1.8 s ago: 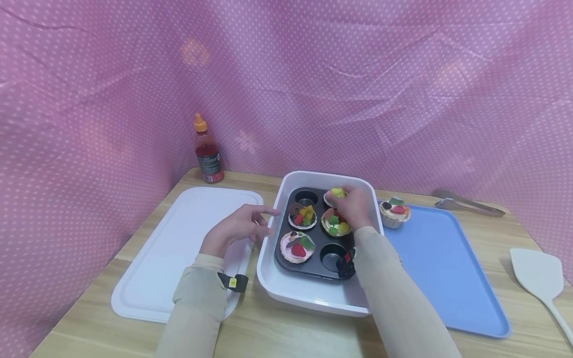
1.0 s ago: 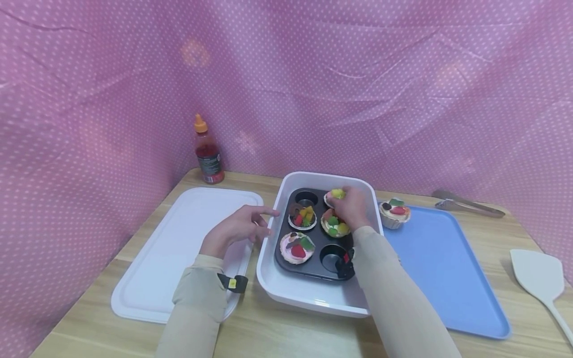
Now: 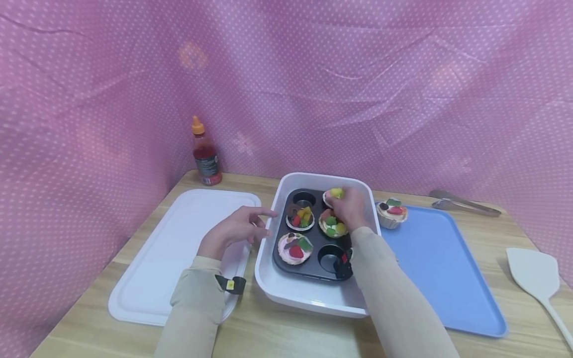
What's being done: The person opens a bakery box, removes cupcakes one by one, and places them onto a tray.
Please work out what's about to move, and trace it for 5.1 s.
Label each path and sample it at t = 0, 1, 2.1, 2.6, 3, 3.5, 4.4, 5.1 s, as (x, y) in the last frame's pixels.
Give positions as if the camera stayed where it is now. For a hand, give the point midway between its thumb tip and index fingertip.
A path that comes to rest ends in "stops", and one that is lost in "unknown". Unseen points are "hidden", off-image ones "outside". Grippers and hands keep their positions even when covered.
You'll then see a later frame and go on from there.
cupcake with yellow and pink topping: (334, 198) (339, 194) (348, 193) (351, 194) (352, 194) (354, 190) (412, 187) (432, 206)
right hand: (327, 195) (330, 191) (345, 185) (347, 187) (348, 187) (350, 181) (409, 180) (432, 196)

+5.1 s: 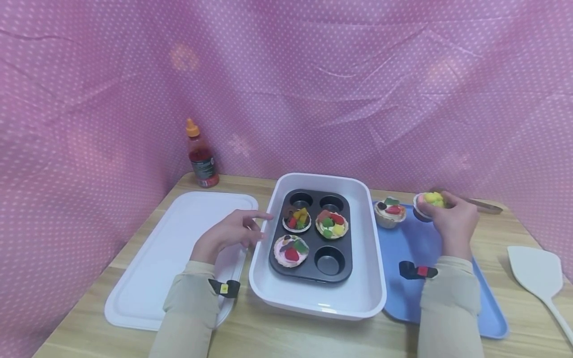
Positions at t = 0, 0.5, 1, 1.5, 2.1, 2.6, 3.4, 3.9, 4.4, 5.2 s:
cupcake with yellow and pink topping: (430, 205) (435, 211) (435, 214) (434, 215) stops
right hand: (429, 195) (434, 202) (431, 205) (432, 206) (444, 198) (407, 170) (292, 187) (287, 196) (283, 203) (284, 215)

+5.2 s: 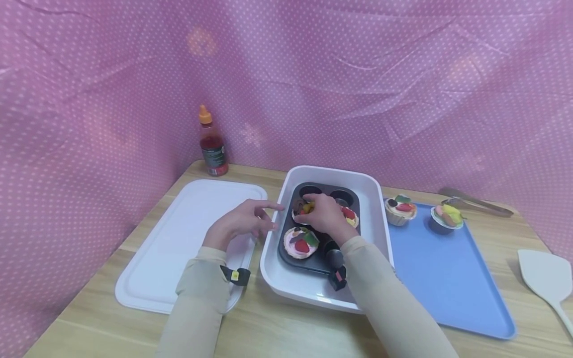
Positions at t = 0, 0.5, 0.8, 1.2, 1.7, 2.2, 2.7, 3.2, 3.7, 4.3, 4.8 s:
chocolate cupcake with mixed fruit: (305, 212) (305, 211) (305, 211) (306, 210) (306, 211) (307, 205) (307, 203) (324, 198) (335, 196) (344, 192) (384, 193)
right hand: (295, 208) (295, 208) (295, 208) (295, 209) (295, 208) (297, 200) (297, 197) (313, 192) (327, 189) (338, 185) (377, 183)

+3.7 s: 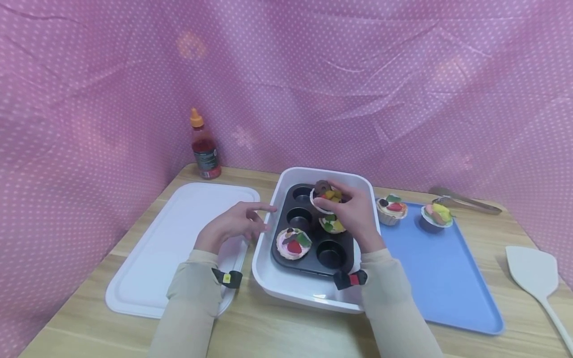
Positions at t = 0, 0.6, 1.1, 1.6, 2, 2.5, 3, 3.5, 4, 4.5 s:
chocolate cupcake with mixed fruit: (326, 197) (336, 192) (376, 193) (411, 208) (417, 220) (410, 231) (406, 236) (401, 238) stops
right hand: (318, 190) (329, 186) (367, 183) (401, 198) (405, 209) (398, 222) (392, 228) stops

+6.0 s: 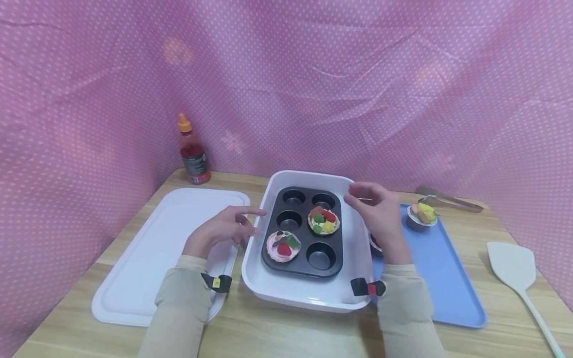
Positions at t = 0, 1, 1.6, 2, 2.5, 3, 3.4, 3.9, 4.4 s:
right hand: (344, 191) (322, 208) (321, 214) stops

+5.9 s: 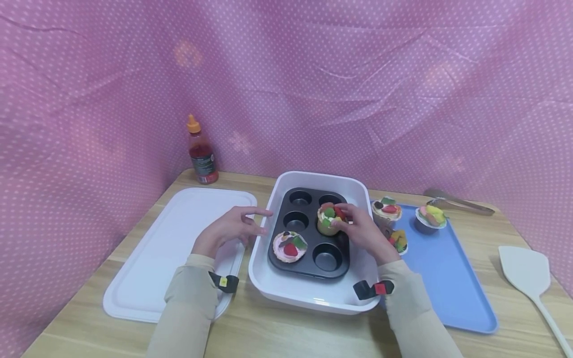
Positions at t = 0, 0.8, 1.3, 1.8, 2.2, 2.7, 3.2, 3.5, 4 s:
cream cupcake with green, red and yellow fruit: (331, 218) (337, 202) (366, 199) (397, 203) (421, 209) (431, 219) (434, 232) (436, 238) (438, 242)
right hand: (329, 212) (337, 198) (367, 196) (397, 198) (418, 203) (430, 215) (433, 229) (435, 235) (436, 240)

